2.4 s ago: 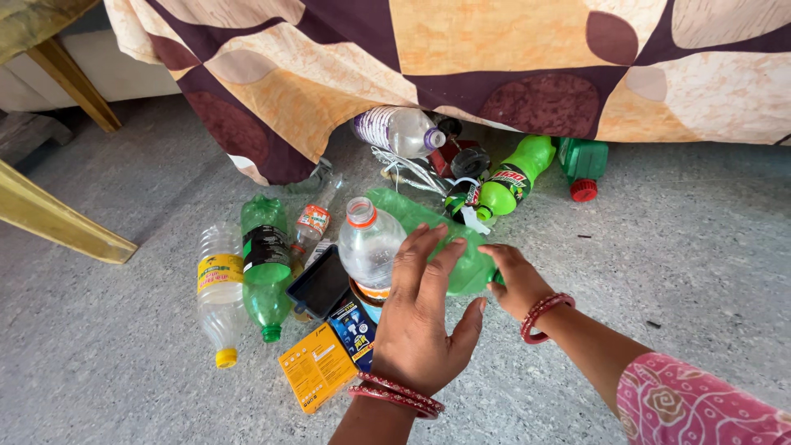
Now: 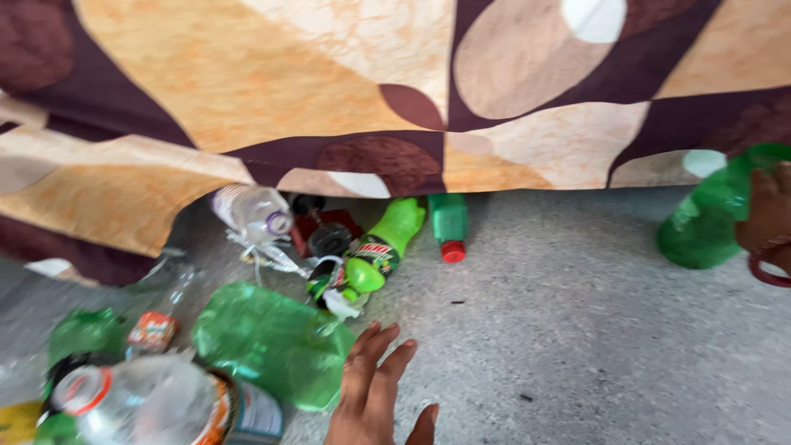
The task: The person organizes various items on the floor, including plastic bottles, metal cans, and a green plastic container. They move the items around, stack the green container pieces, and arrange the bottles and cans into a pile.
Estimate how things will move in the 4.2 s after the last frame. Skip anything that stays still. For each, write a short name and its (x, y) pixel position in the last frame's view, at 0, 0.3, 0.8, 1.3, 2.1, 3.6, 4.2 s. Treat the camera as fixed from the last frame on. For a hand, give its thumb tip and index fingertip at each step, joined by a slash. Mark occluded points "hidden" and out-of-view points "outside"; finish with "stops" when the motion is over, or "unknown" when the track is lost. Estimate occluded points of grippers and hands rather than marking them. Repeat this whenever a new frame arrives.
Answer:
green plastic jar: (717, 213) (725, 212) (666, 245) (152, 177) outside outside outside
clear bottle with yellow label and cap: (17, 414) (17, 414) (17, 414) (17, 414) (17, 414) outside (16, 422)
left hand: (429, 406)/(407, 347) (426, 399)/(401, 348) (410, 401)/(396, 333) outside outside outside outside
right hand: (737, 228)/(759, 169) (744, 226)/(762, 170) (652, 217)/(669, 204) (137, 216)/(172, 141) outside outside outside

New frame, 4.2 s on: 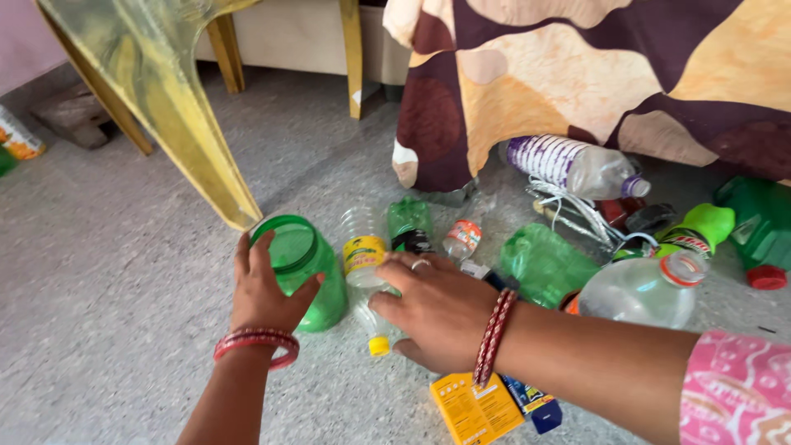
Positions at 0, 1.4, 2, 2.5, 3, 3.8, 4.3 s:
green jug with red cap: (756, 226) (788, 211) (769, 217) (719, 216) (688, 242) (647, 299) (645, 301)
large clear bottle with orange label: (637, 294) (637, 294) (637, 294) (649, 304) (713, 264) (431, 362) (390, 375)
lime green Mountain Dew bottle: (690, 237) (690, 237) (690, 237) (699, 264) (683, 310) (602, 363) (601, 370)
large unlabeled green bottle: (550, 266) (550, 266) (550, 266) (550, 266) (557, 303) (497, 305) (495, 303)
left hand: (318, 280)/(265, 232) (750, 269)/(705, 195) (679, 316)/(628, 236) (639, 315)/(600, 270) (679, 248)/(628, 210) (393, 307)/(348, 256) (337, 359)/(329, 319)
right hand: (404, 351)/(382, 303) (739, 251)/(739, 216) (724, 242)/(754, 210) (688, 249)/(696, 202) (640, 272)/(645, 219) (581, 322)/(592, 255) (577, 323)/(577, 257)

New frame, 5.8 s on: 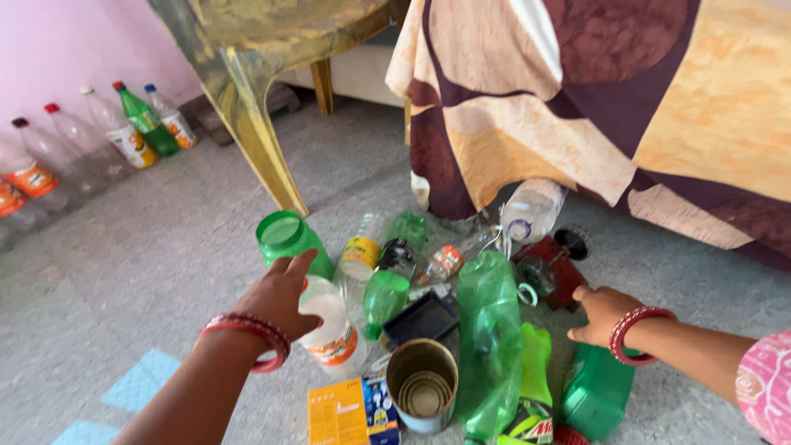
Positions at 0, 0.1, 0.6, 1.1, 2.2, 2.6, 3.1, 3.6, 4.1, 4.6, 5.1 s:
green plastic jar: (294, 245) (294, 245) (294, 245) (294, 245) (294, 245) (294, 245) (294, 245) (293, 245) (301, 251) (299, 251) (304, 260)
clear bottle with purple striped label: (531, 210) (531, 210) (531, 210) (531, 210) (475, 247) (447, 274) stops
left hand: (319, 325)/(313, 249) (319, 322)/(308, 245) (345, 303)/(318, 233) (331, 314)/(311, 248) (314, 315)/(316, 266) (314, 297)/(321, 271) (330, 279)/(299, 231) (279, 249)/(283, 245) (288, 264)/(288, 237) (282, 258)/(286, 238) (286, 248)/(291, 244)
right hand: (572, 335)/(578, 293) (575, 331)/(580, 286) (546, 270)/(528, 236) (527, 249)/(508, 235) (455, 325)/(455, 314) (474, 377)/(474, 368) (467, 369)/(452, 353) (452, 355)/(432, 319) (428, 341)/(413, 303) (427, 331)/(415, 299) (428, 334)/(413, 300)

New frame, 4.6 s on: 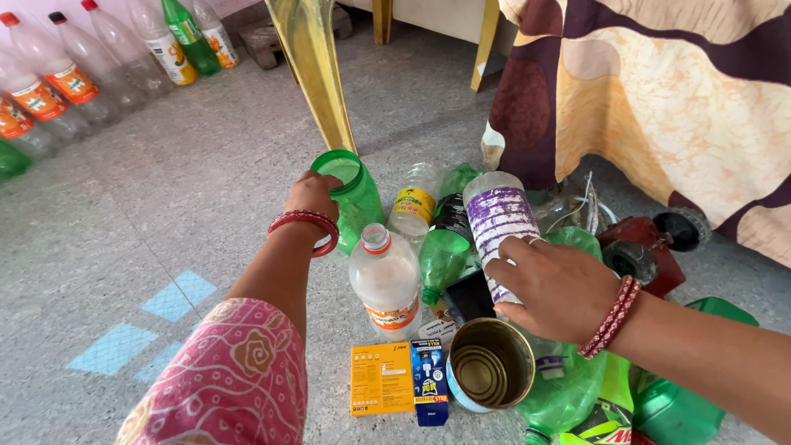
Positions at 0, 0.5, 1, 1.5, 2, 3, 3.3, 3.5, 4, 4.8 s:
green plastic jar: (351, 198) (355, 209) (363, 222) (373, 224) (358, 233) stops
clear bottle with purple striped label: (507, 247) (509, 244) (510, 247) (514, 251) (518, 270) (518, 270) (518, 270) (518, 270) (518, 270) hidden
left hand: (333, 204)/(339, 182) (338, 193)/(344, 190) (353, 213)/(355, 209) (338, 224)/(360, 206) (395, 152)/(388, 135) (459, 140)/(476, 163) (439, 166)/(474, 183) (468, 151)/(504, 168) outside unknown
right hand: (504, 314)/(492, 275) (503, 318)/(491, 277) (487, 314)/(474, 273) (497, 292)/(485, 271) (484, 228)/(500, 215) (524, 212)/(546, 152) (508, 197)/(511, 167) (484, 224)/(483, 152) (618, 109)/outside unknown

